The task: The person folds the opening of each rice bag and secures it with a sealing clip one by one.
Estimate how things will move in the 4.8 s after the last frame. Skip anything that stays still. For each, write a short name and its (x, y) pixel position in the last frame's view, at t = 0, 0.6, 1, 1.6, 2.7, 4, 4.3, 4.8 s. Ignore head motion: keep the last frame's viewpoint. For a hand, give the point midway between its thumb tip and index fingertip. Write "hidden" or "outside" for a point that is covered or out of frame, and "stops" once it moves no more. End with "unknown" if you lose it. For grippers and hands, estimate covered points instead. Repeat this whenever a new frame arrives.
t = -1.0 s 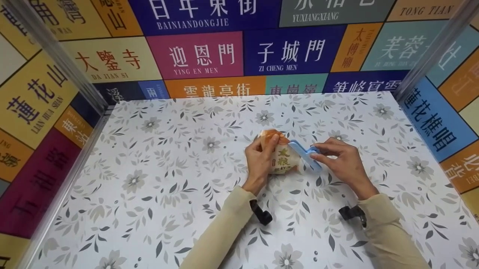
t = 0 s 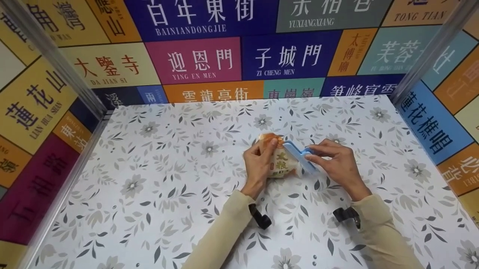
blue sealing clip: (300, 156) (299, 155) (298, 155) (297, 154) (296, 154) (292, 151) (292, 151) (289, 148)
right hand: (311, 149) (310, 148) (309, 148) (309, 146) (307, 147) (303, 142) stops

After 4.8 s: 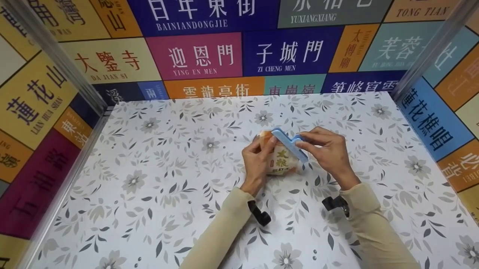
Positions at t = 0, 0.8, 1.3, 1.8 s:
left hand: (280, 136) (279, 139) (280, 138) (283, 149)

